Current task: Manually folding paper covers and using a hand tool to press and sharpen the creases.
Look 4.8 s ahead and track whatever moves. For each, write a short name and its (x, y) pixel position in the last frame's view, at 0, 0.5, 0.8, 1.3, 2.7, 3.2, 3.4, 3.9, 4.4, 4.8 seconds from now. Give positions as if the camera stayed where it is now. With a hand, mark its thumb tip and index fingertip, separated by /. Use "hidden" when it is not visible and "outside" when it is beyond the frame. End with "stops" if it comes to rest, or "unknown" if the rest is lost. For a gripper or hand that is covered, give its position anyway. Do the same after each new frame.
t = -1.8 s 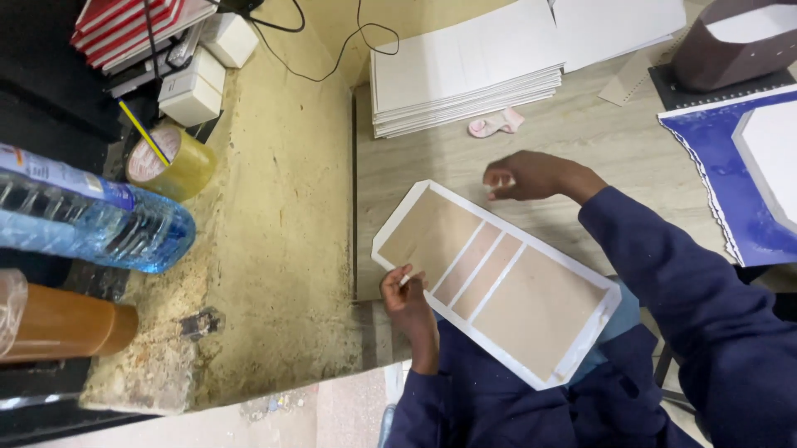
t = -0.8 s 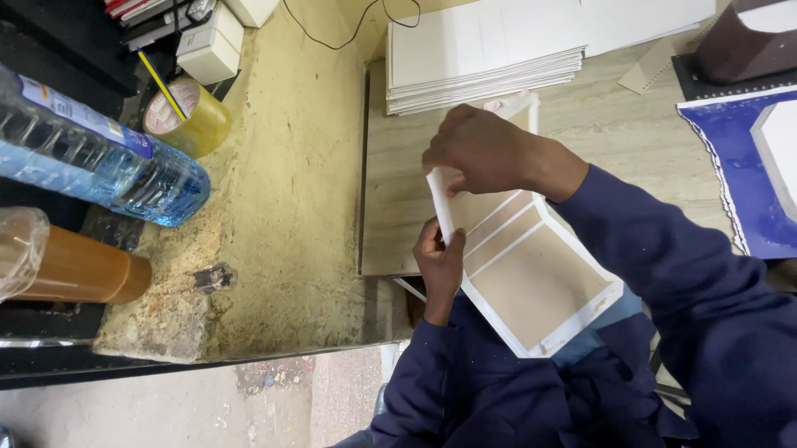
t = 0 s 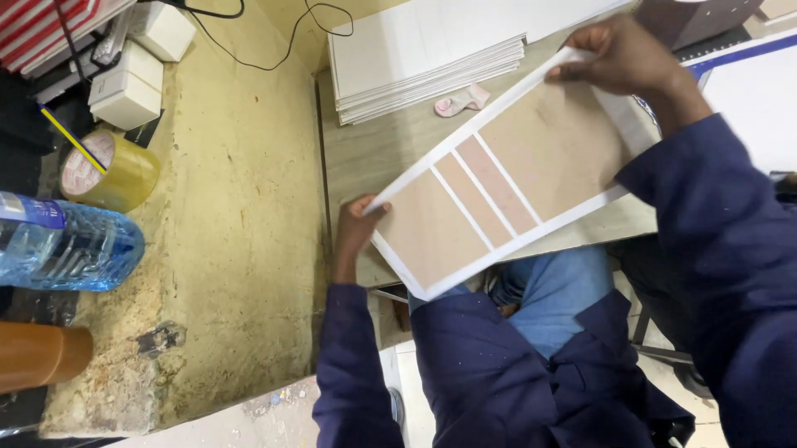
white paper-wrapped cardboard book cover: (492, 183) (469, 201) (463, 203) (466, 209) (467, 206) (467, 207) (465, 204) (465, 208) (464, 209) (465, 182)
small pink and white sock: (462, 101) (462, 101) (462, 101) (462, 101) (462, 101) (462, 101) (446, 104) (503, 146) (408, 172) (362, 178)
left hand: (389, 206)/(388, 202) (381, 183)/(383, 176) (432, 167)/(426, 160) (442, 182)/(442, 178) (400, 188)/(397, 181) (397, 190)/(396, 184) (399, 190)/(389, 172) (392, 192)/(391, 182) (391, 187)/(386, 173) (404, 196)/(398, 194)
right hand: (549, 78)/(550, 68) (510, 141)/(505, 130) (448, 173)/(453, 146) (449, 177)/(457, 172) (474, 170)/(479, 143) (474, 173)/(497, 174) (462, 119)/(448, 107) (503, 153)/(506, 149) (412, 178)/(413, 176) (369, 183)/(372, 180)

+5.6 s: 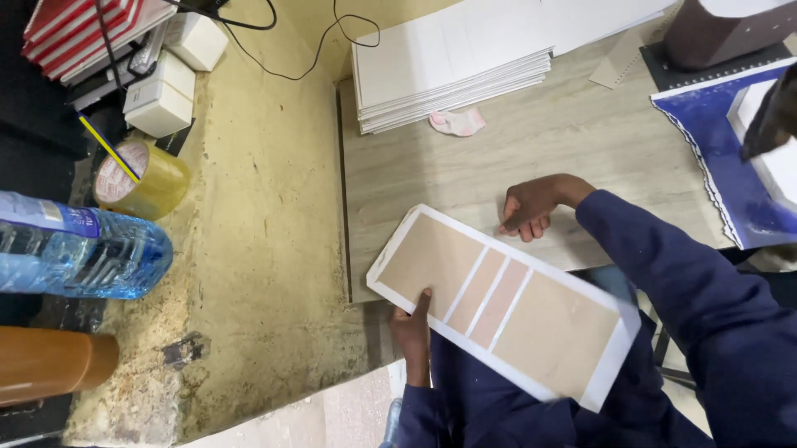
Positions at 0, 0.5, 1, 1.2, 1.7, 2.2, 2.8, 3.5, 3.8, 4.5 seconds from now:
white paper-wrapped cardboard book cover: (501, 302) (501, 258) (504, 258) (500, 260) (500, 261) (503, 262) (501, 266) (499, 264) (493, 268) (494, 268)
left hand: (427, 288)/(421, 295) (412, 203)/(423, 206) (410, 182)/(410, 173) (415, 176)/(415, 170) (420, 181)/(416, 173) (419, 185)/(422, 177) (410, 193)/(414, 190) (425, 186)/(425, 183) (436, 207)/(433, 196) (438, 204)/(438, 196)
right hand: (504, 235)/(516, 238) (517, 141)/(507, 135) (515, 135)/(516, 131) (522, 142)/(520, 139) (522, 143)/(525, 148) (522, 141)/(526, 150) (521, 146)/(520, 152) (465, 191)/(473, 162) (437, 191)/(441, 179) (450, 201)/(469, 169)

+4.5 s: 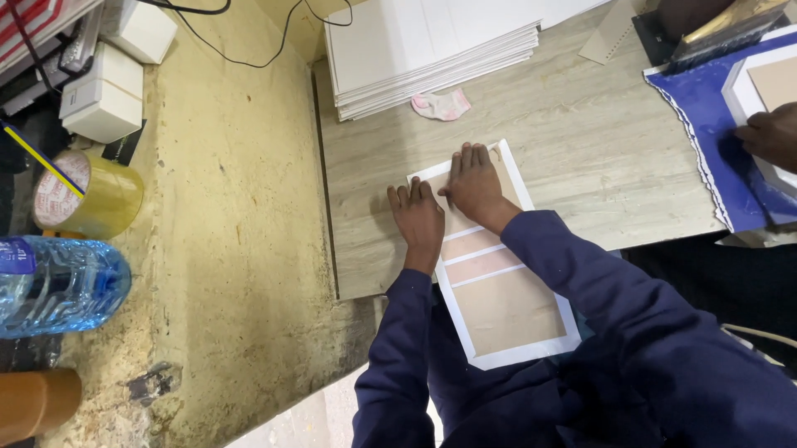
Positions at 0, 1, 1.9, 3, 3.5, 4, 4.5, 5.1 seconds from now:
white paper-wrapped cardboard book cover: (486, 259) (486, 259) (490, 254) (497, 237) (491, 257) stops
small pink and white sock: (441, 106) (441, 106) (429, 152) (545, 98) stops
left hand: (425, 194)/(425, 186) (436, 191)/(433, 169) (430, 189)/(433, 178) (394, 185)/(396, 178) (403, 187)/(412, 173) (408, 183)/(409, 178) stops
right hand: (438, 191)/(457, 156) (460, 181)/(476, 169) (448, 152)/(433, 140) (443, 316)/(446, 315) (551, 125)/(541, 115) (511, 142)/(506, 138) (506, 144)/(506, 141) (512, 142)/(520, 155)

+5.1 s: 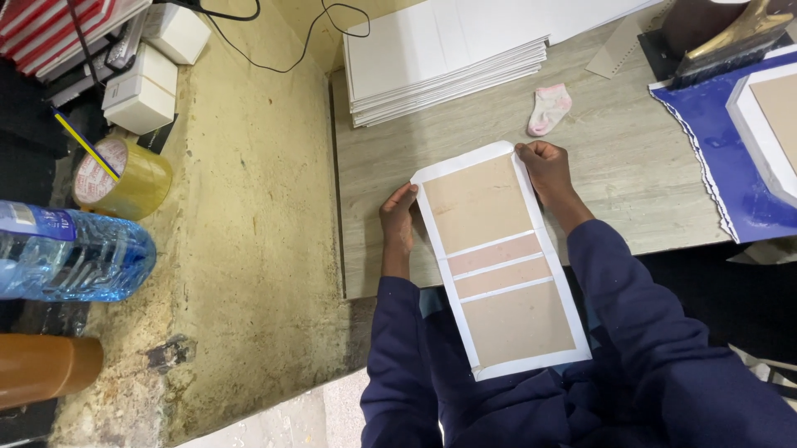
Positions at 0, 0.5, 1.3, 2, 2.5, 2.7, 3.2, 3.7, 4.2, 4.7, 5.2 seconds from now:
white paper-wrapped cardboard book cover: (497, 264) (497, 262) (501, 264) (499, 260) (499, 260) (500, 260) (498, 260) (496, 256) (502, 259) (504, 265) (450, 115)
small pink and white sock: (549, 108) (549, 108) (549, 108) (549, 108) (549, 108) (549, 108) (538, 98) (426, 186) (534, 159) (529, 163) (546, 151)
left hand: (417, 187)/(414, 182) (413, 183)/(415, 182) (429, 180)/(432, 179) (448, 201)/(441, 195) (454, 200)/(456, 188) (454, 199)/(457, 190) (456, 198)/(460, 180) (455, 208)/(460, 210) (420, 253)/(431, 278) (462, 254)/(465, 244) (473, 184)/(448, 133)
right hand: (517, 149)/(524, 161) (520, 147)/(527, 160) (525, 153)/(516, 153) (458, 200)/(458, 188) (459, 188)/(462, 170) (464, 196)/(502, 163) (532, 125)/(530, 123) (426, 187)/(430, 183) (539, 159)/(544, 157) (534, 160)/(540, 156) (547, 147)/(551, 149)

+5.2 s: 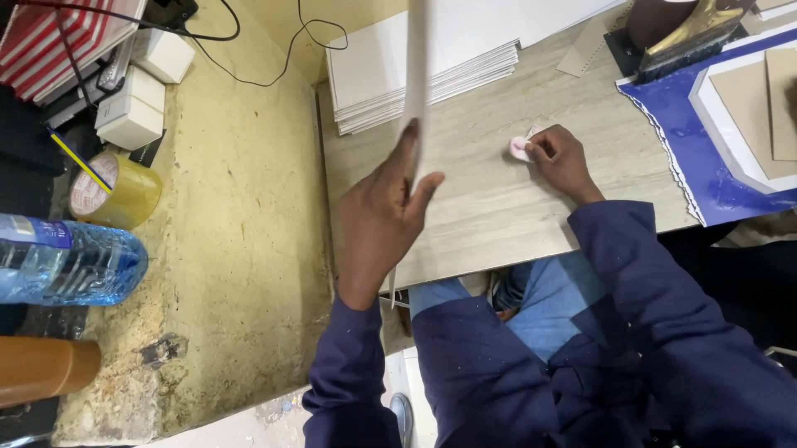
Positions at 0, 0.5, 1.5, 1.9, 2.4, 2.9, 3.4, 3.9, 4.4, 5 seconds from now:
white paper-wrapped cardboard book cover: (415, 112) (469, 175) stops
small pink and white sock: (523, 146) (550, 139) (486, 148) (493, 159) (520, 172) (541, 137) (510, 120) (485, 184) (477, 191) (445, 144)
left hand: (442, 178)/(415, 129) (434, 194)/(413, 171) (420, 191)/(413, 173) (421, 191)/(414, 172) (421, 192)/(413, 174) (410, 198)/(399, 178) stops
right hand: (527, 142)/(531, 144) (554, 140)/(561, 137) (493, 146)/(501, 146) (497, 154)/(506, 151) (528, 167)/(545, 173) (548, 131)/(563, 127) (515, 116)/(524, 105) (493, 183)/(491, 183) (486, 192)/(485, 192) (453, 140)/(452, 140)

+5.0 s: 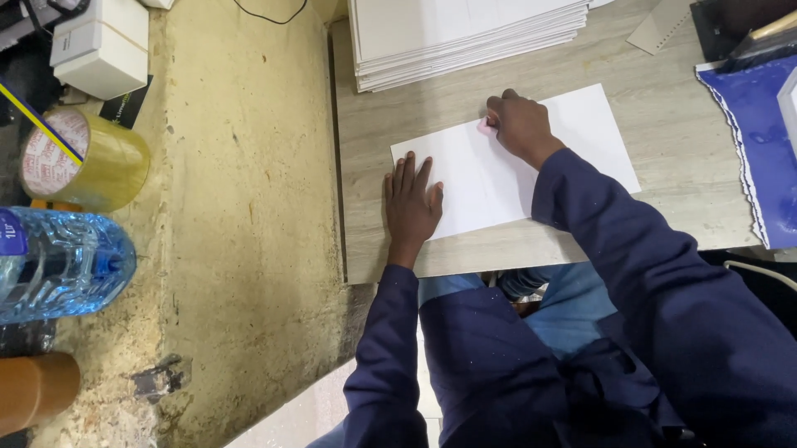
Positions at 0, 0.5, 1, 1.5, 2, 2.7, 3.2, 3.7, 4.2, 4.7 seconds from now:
white paper-wrapped cardboard book cover: (511, 168) (512, 164) (501, 145) (521, 191) (524, 192) (523, 189) (525, 195) (522, 193) (522, 193) (525, 183)
small pink and white sock: (487, 126) (506, 199) (476, 131) (501, 160) (500, 239) (488, 225) (481, 192) (521, 170) (478, 162) (418, 186)
left hand: (441, 185)/(430, 160) (442, 185)/(430, 159) (446, 185)/(431, 157) (457, 214)/(451, 184) (459, 213)/(451, 183) (461, 214)/(445, 183) (462, 215)/(446, 183) (456, 212)/(446, 184) (433, 204)/(422, 184) (484, 234)/(481, 210)
right hand: (496, 121)/(494, 120) (520, 197)/(508, 189) (483, 130)/(485, 130) (507, 159)/(508, 160) (506, 241)/(499, 239) (501, 227)/(497, 230) (493, 194)/(489, 198) (533, 167)/(534, 169) (483, 161)/(487, 163) (420, 180)/(422, 179)

